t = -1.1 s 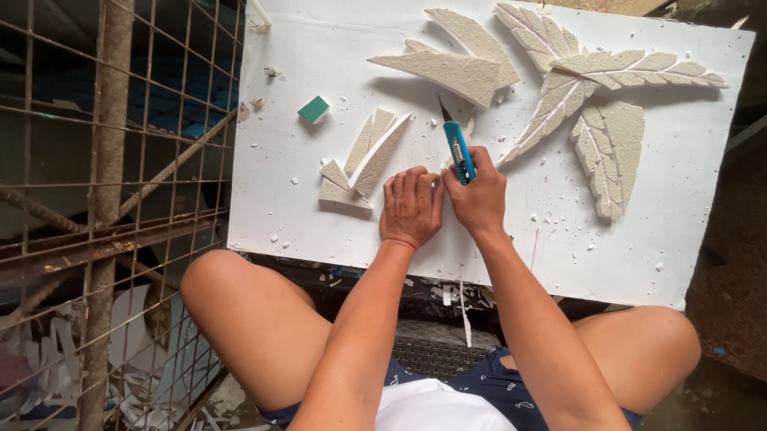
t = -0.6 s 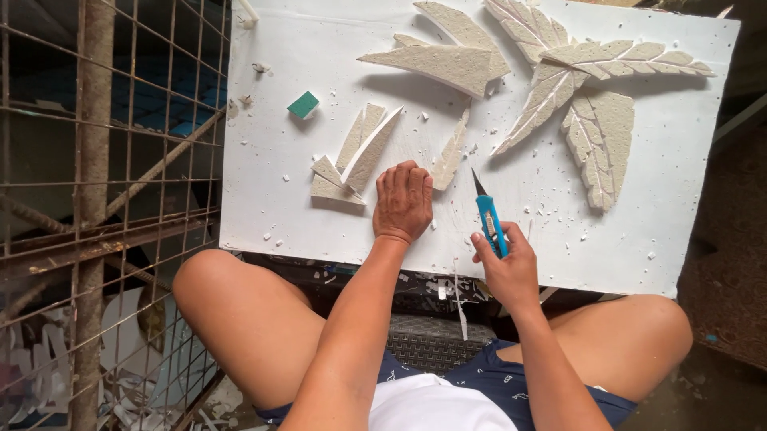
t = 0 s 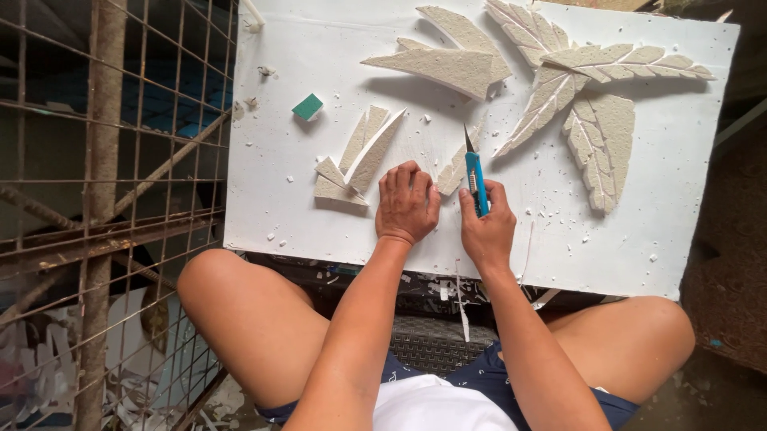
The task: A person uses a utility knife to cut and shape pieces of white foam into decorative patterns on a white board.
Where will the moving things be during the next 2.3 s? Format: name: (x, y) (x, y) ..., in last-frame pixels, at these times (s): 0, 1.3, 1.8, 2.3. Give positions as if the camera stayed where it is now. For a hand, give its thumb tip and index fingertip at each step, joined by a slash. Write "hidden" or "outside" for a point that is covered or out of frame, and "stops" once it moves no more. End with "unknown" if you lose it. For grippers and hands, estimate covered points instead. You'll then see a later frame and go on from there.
blue utility knife: (476, 178) (452, 222) stops
right hand: (469, 193)/(476, 189) (459, 252)/(457, 214) stops

